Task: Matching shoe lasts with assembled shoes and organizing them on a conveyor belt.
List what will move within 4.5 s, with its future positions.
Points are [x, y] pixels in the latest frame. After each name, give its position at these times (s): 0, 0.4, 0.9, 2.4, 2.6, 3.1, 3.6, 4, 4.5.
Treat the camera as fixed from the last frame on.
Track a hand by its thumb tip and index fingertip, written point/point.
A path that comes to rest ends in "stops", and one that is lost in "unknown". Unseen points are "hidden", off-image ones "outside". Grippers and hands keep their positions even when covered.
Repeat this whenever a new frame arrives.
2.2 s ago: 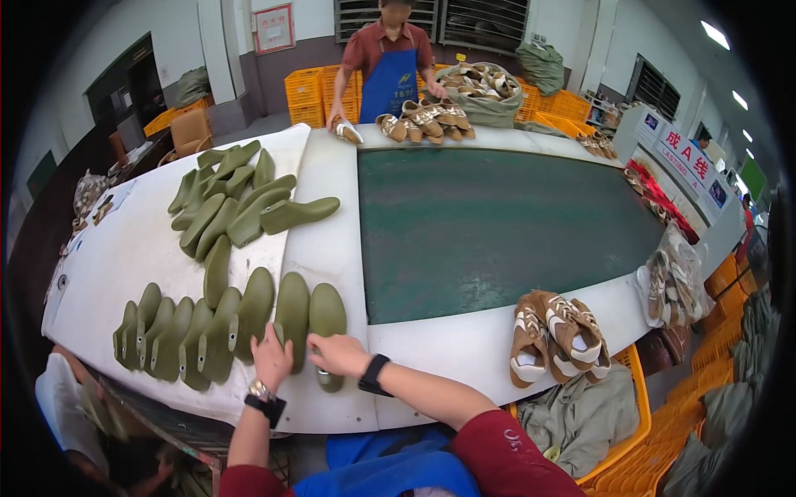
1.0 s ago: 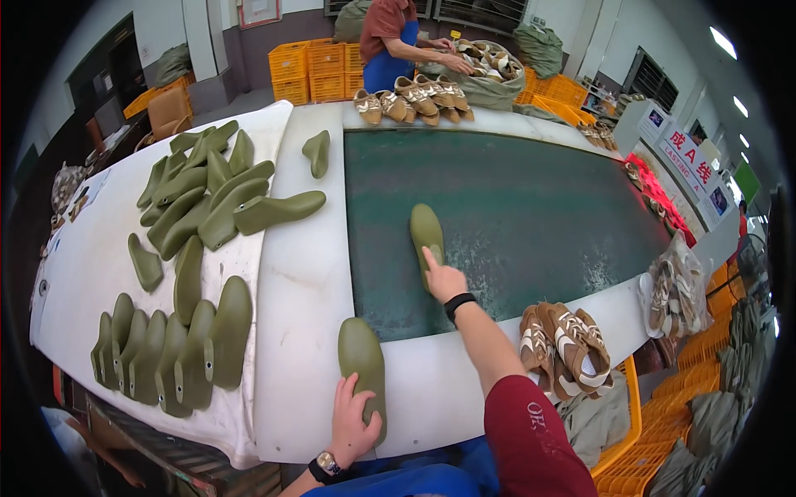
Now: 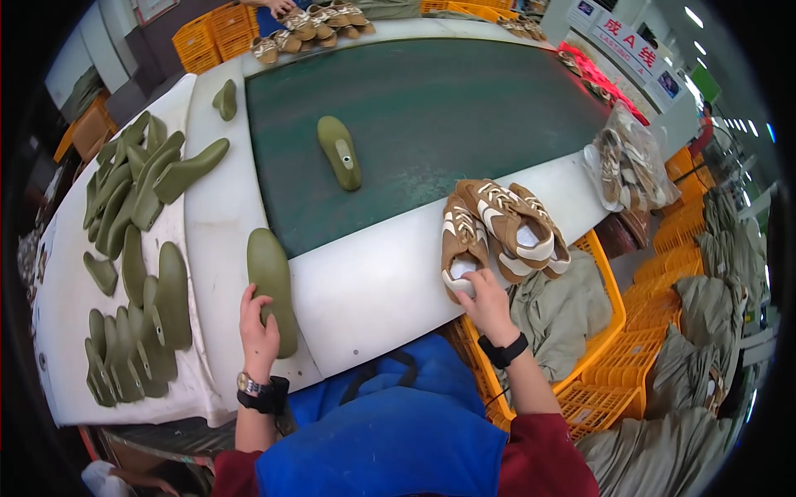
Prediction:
green plastic shoe last: [271, 290] [210, 295] [210, 295] [220, 266] [221, 271] [247, 299] [233, 306] stops
brown and white sneaker: [463, 246] [418, 253] [372, 284] [321, 116] stops
brown and white sneaker: hidden hidden hidden [217, 214] [222, 210] [285, 214] [322, 257] [309, 269] [321, 272]
left hand: [266, 318]/[267, 302] [315, 296]/[285, 262] [263, 245]/[274, 243] [278, 317]/[269, 308] [281, 315]/[272, 304] [285, 318]/[281, 310] [327, 323]/[279, 276] [319, 301]/[273, 255] [303, 298]/[291, 274]
right hand: [459, 297]/[468, 278] [492, 267]/[449, 263] [449, 286]/[408, 295] [246, 191]/[242, 168] [221, 236]/[201, 208] [263, 228]/[273, 217] [304, 226]/[331, 237] [348, 303]/[337, 262] [344, 279]/[335, 254]

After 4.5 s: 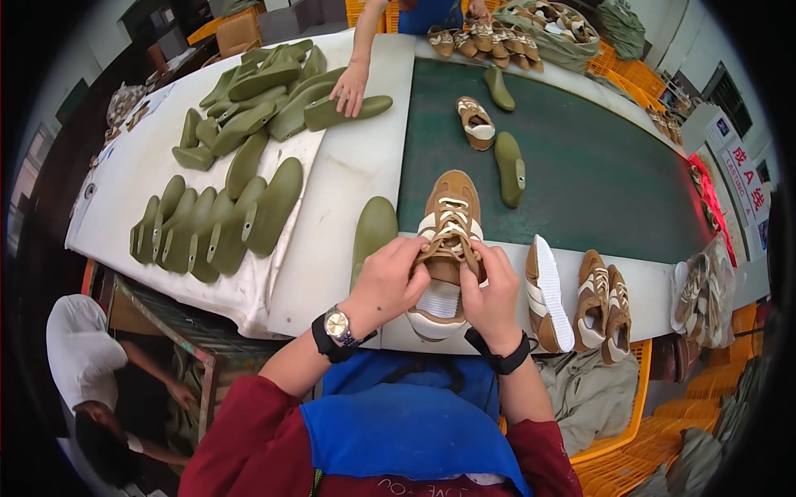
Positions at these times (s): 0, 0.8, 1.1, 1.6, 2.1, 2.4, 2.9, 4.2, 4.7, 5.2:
green plastic shoe last: [374, 242] [374, 242] [374, 242] [372, 255] [440, 178] [442, 175] [451, 180] stops
green plastic shoe last: [238, 226] [238, 226] [238, 226] [238, 226] [238, 226] [238, 226] [238, 226] [241, 228] [309, 216] [346, 200]
green plastic shoe last: [210, 236] [210, 236] [210, 236] [210, 236] [210, 236] [210, 236] [210, 236] [213, 222] [272, 250] [309, 211]
brown and white sneaker: [446, 255] [421, 270] [418, 257] [474, 288] [481, 280] [484, 277] [484, 278] [489, 275] [490, 277] [482, 271]
left hand: [424, 268]/[425, 242] [402, 242]/[411, 225] [405, 239]/[407, 223] [367, 304]/[357, 258] [439, 193]/[433, 175] [440, 187]/[432, 176] [419, 243]/[421, 201] [211, 243]/[197, 238] [266, 263]/[250, 265] [343, 235]/[320, 200]
right hand: [466, 270]/[471, 246] [445, 277]/[450, 243] [425, 305]/[433, 270] [459, 350]/[473, 340] [455, 343]/[478, 331] [455, 340]/[478, 328] [461, 337]/[483, 321] [468, 333]/[486, 318] [465, 333]/[485, 320] [471, 326]/[486, 310]

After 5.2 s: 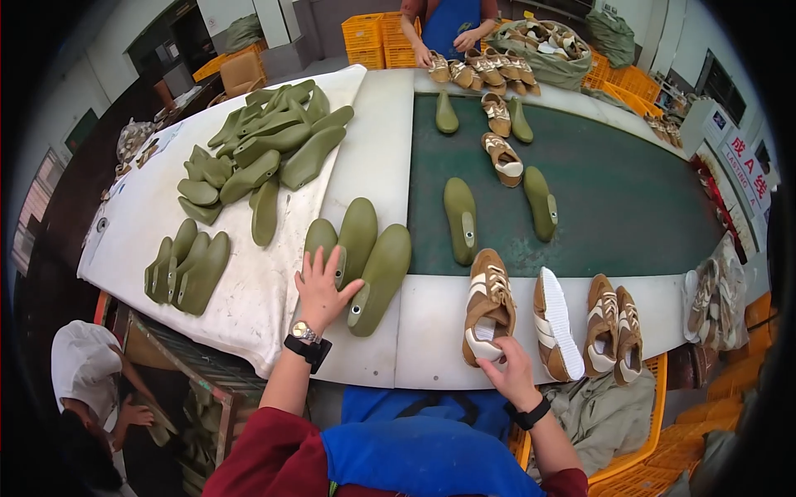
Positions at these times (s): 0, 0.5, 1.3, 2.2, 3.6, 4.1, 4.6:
green plastic shoe last: [460, 220] [460, 220] [463, 219] [495, 222] stops
green plastic shoe last: [320, 258] [312, 251] [313, 246] [354, 279] stops
brown and white sneaker: [489, 308] [425, 194] [448, 169] stops
brown and white sneaker: [556, 324] [556, 324] [556, 324] [541, 312] [483, 301] [501, 323] [475, 339]
left hand: [354, 279]/[330, 246] [362, 291]/[345, 259] [360, 298]/[342, 265] [380, 305]/[375, 268] [459, 324]/[462, 302] [477, 324]/[489, 323] [463, 352]/[479, 322]
right hand: [481, 360]/[496, 344] [424, 209]/[429, 190] [458, 208]/[460, 196] [550, 345]/[551, 325] [488, 339]/[482, 332] [501, 343]/[506, 327] [475, 337]/[479, 323]

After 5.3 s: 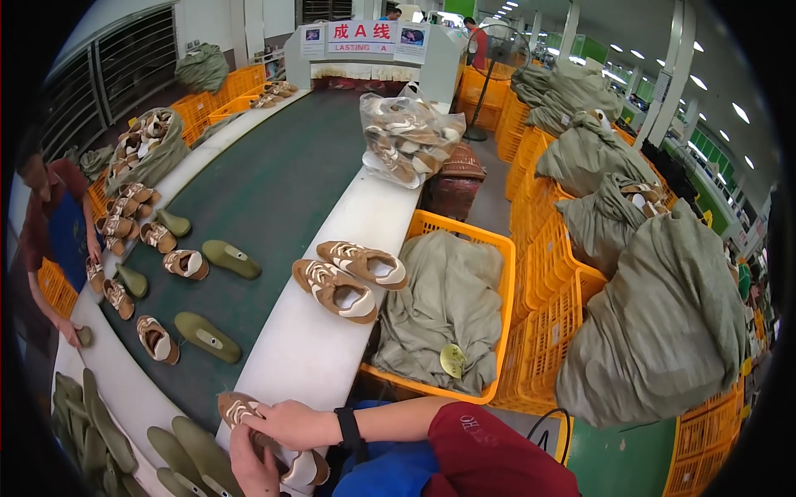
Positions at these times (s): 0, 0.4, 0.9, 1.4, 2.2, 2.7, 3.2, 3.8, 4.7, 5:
brown and white sneaker: [269, 437] [264, 435] [255, 429] [262, 428] [258, 421] [263, 422] [250, 412] stops
brown and white sneaker: [335, 290] [335, 290] [335, 290] [322, 288] [290, 382] stops
brown and white sneaker: [362, 263] [362, 263] [362, 263] [362, 263] [347, 263] [305, 325] [215, 409] [248, 412] [253, 418] [250, 428]
left hand: [261, 447]/[247, 426] [252, 448]/[239, 425] [258, 448]/[232, 423] [285, 451]/[247, 432] [289, 438]/[260, 418] [276, 442]/[255, 425] [240, 440]/[226, 418] [239, 445]/[216, 431] [231, 449]/[227, 428] [217, 458]/[212, 442]
right hand: [274, 436]/[247, 419] [274, 437]/[246, 423] [267, 428]/[238, 416] [344, 308]/[338, 296] [354, 285]/[350, 268] [316, 339]/[307, 332] [268, 448]/[251, 431] [261, 430]/[236, 412] [266, 437]/[251, 429] [270, 435]/[247, 427]

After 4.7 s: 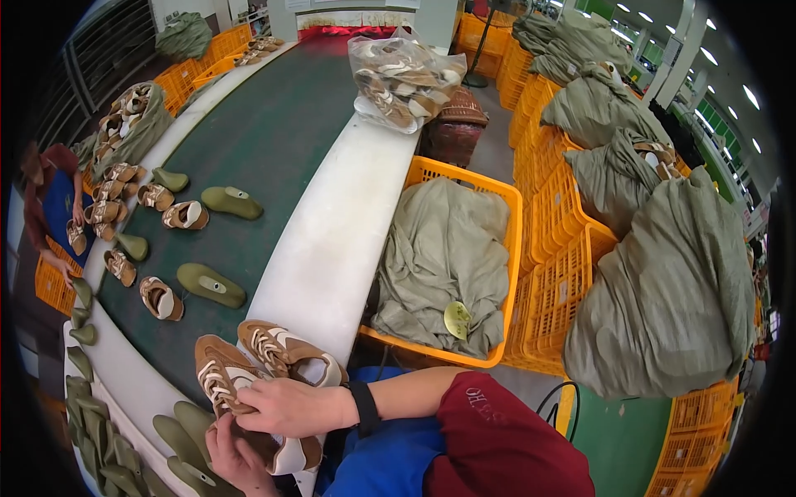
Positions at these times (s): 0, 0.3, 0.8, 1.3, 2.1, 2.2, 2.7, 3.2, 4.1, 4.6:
green plastic shoe last: [195, 426] [195, 426] [195, 426] [195, 426] [202, 436] [204, 424] [181, 363] [181, 359] [163, 389] [163, 389]
green plastic shoe last: [197, 478] [197, 478] [197, 478] [192, 488] [204, 488] stops
brown and white sneaker: [246, 393] [246, 393] [246, 393] [246, 393] [257, 396] [257, 396] [256, 394] [261, 393] [256, 402] [253, 409]
brown and white sneaker: [249, 401] [246, 413] [257, 380] [321, 290] [308, 297] stops
left hand: [230, 436]/[222, 415] [216, 448]/[210, 432] [243, 421]/[200, 404] [229, 463]/[201, 464] [253, 444]/[224, 434] [252, 434]/[223, 422] [205, 367]/[184, 352] [207, 360]/[181, 352] [234, 470]/[206, 476] [244, 466]/[211, 470]
right hand: [262, 423]/[246, 416] [265, 422]/[241, 415] [275, 363]/[256, 350] [339, 283]/[321, 269] [308, 432]/[292, 429] stops

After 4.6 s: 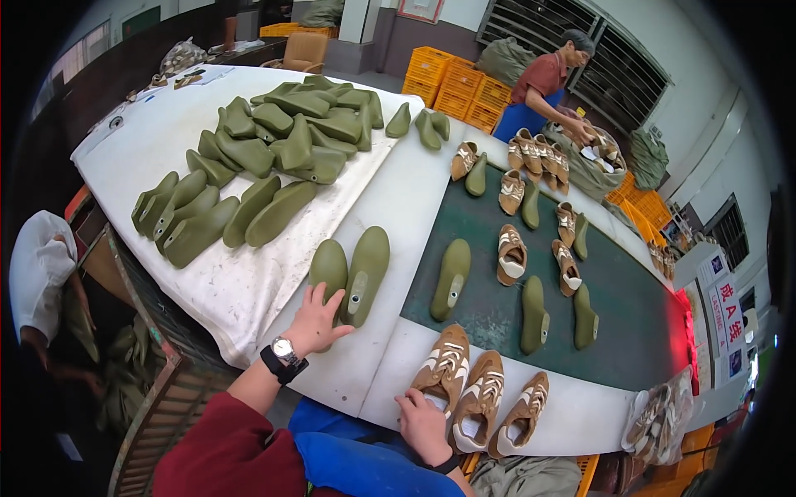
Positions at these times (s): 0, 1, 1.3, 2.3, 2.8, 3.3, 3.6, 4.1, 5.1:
green plastic shoe last: [364, 275] [364, 275] [364, 275] [362, 271] [378, 306] [392, 312] [391, 310] [389, 306] [395, 304]
green plastic shoe last: [327, 283] [327, 293] [324, 303] [321, 298] [341, 312] [354, 320] [353, 319] [351, 316] [357, 312]
green plastic shoe last: [280, 212] [280, 212] [280, 212] [280, 212] [280, 212] [287, 210] [288, 214] [278, 260] [278, 260]
green plastic shoe last: [250, 210] [250, 210] [250, 210] [250, 210] [250, 210] [257, 201] [256, 204] [270, 324] [287, 297]
brown and white sneaker: [440, 375] [444, 378] [449, 379] [452, 226] stops
left hand: [349, 331]/[341, 291] [351, 322]/[357, 273] [342, 336]/[352, 293] [324, 329]/[323, 306] [357, 328]/[339, 302] [275, 229]/[257, 220] [280, 240]/[261, 230] [232, 287]/[243, 278] [241, 310]/[235, 288]
right hand: [404, 412]/[399, 399] [423, 430]/[430, 416] [449, 420]/[460, 407] [361, 266]/[364, 253] [355, 324]/[364, 308] [354, 341]/[370, 320] unknown

